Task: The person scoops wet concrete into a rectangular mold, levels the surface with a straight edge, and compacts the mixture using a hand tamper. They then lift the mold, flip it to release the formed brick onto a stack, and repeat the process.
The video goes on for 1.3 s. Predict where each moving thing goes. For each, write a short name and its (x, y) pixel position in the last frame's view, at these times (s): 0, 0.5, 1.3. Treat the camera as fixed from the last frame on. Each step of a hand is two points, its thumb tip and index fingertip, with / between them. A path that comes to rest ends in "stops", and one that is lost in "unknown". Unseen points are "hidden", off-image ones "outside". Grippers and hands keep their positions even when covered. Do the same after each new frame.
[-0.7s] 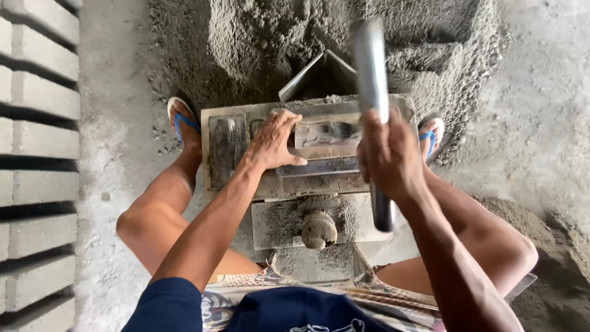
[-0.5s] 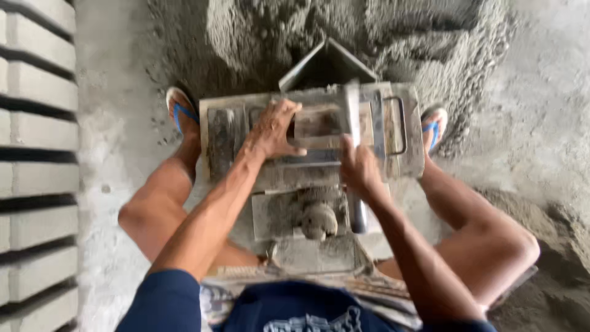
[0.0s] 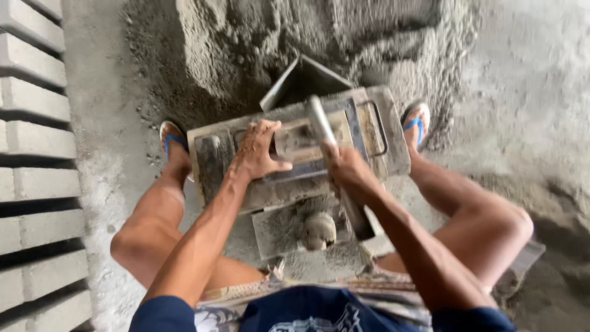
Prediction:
steel pipe tamper: (340, 167) (357, 168) (361, 147)
left hand: (289, 178)/(279, 135) (302, 166)/(286, 125) (327, 157)/(311, 132)
right hand: (325, 150)/(323, 173) (348, 140)/(340, 161) (353, 134)/(350, 126)

